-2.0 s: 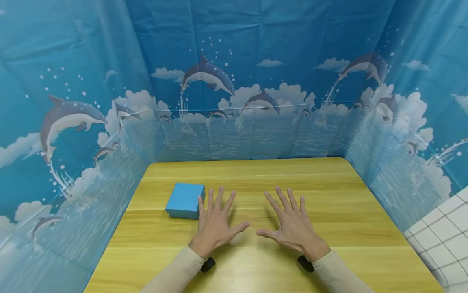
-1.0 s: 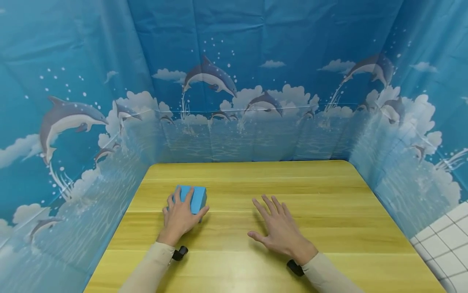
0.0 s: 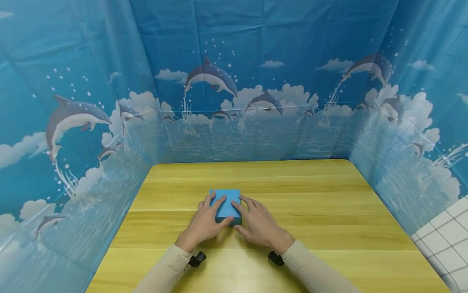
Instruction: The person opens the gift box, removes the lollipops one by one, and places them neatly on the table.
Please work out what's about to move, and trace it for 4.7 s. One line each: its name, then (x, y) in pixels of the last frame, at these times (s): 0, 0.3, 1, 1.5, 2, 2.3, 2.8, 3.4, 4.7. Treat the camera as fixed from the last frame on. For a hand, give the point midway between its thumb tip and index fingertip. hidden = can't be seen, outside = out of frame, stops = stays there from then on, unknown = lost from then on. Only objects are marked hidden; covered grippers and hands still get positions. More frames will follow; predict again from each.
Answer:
blue gift box lid: (225, 203) (234, 205) (248, 208) (254, 209) stops
blue gift box base: (225, 222) (235, 224) (252, 227) (254, 227) (257, 225) (261, 224) (257, 212) stops
left hand: (236, 206) (242, 209) (254, 213) (258, 215) (259, 215) (255, 212) (250, 212) stops
right hand: (239, 214) (246, 213) (262, 218) (268, 219) (270, 219) (270, 214) (273, 210) stops

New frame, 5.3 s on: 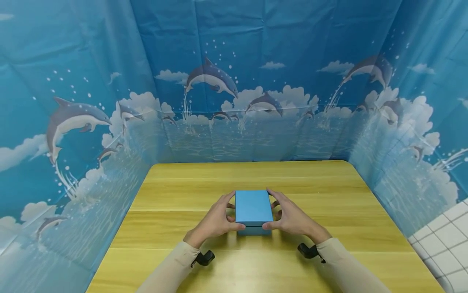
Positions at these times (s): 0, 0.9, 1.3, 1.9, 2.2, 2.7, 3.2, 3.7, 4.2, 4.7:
blue gift box lid: (254, 206) (245, 201) (239, 197) (225, 193) (219, 191) (214, 190) (209, 195) (208, 198) stops
left hand: (248, 207) (240, 197) (232, 192) (220, 186) (215, 184) (210, 186) (207, 193) (204, 203) (205, 204) (218, 203)
right hand: (271, 205) (266, 197) (259, 192) (248, 189) (243, 189) (236, 191) (231, 199) (228, 206) (231, 207) (239, 201)

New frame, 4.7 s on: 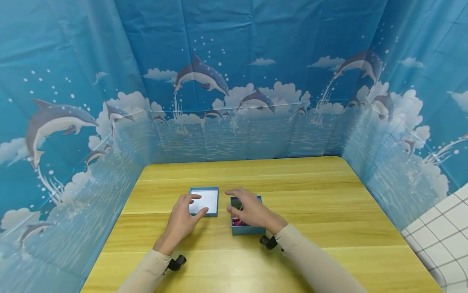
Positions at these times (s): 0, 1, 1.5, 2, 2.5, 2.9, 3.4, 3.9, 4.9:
pink lollipop: hidden (235, 218) (235, 218) (236, 218) (237, 216) (236, 215) (236, 213) (244, 199) (267, 200)
left hand: (211, 203) (245, 207) stops
right hand: (233, 200) (244, 205) (245, 219) (246, 222) (246, 217) (247, 214) (246, 210) (256, 199) (279, 200)

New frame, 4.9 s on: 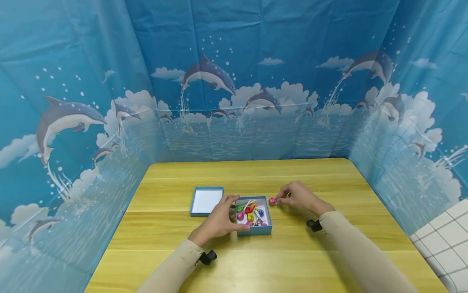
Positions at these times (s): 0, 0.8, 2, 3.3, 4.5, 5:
right hand: (284, 202) (286, 204) (287, 202) (266, 203) (256, 216) (256, 215)

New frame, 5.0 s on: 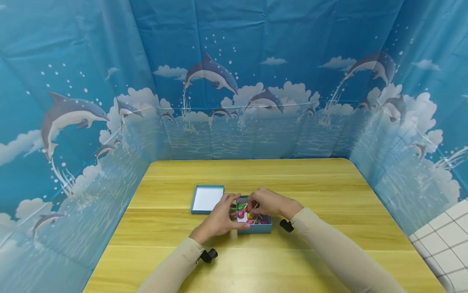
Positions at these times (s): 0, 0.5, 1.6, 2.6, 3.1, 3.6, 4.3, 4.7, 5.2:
yellow lollipop: (250, 216) (249, 213) (251, 208) (256, 197) (262, 195) (267, 196) (272, 200) (275, 203) (276, 208)
right hand: (257, 214) (257, 211) (261, 206) (267, 198) (273, 197) (278, 198) (284, 202) (287, 205) (287, 209)

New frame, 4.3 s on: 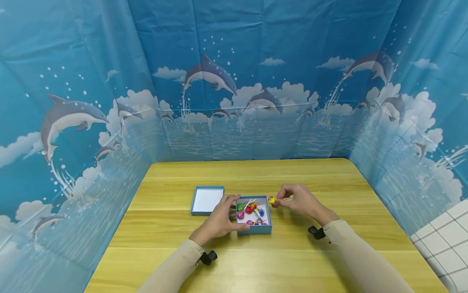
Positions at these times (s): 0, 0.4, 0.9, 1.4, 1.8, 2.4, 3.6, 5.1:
yellow lollipop: (272, 200) (275, 204) (276, 209) (276, 211) (276, 210) (278, 211) (278, 211) hidden
right hand: (284, 202) (287, 205) (287, 209) (288, 211) (289, 211) (289, 211) (279, 202) (250, 214)

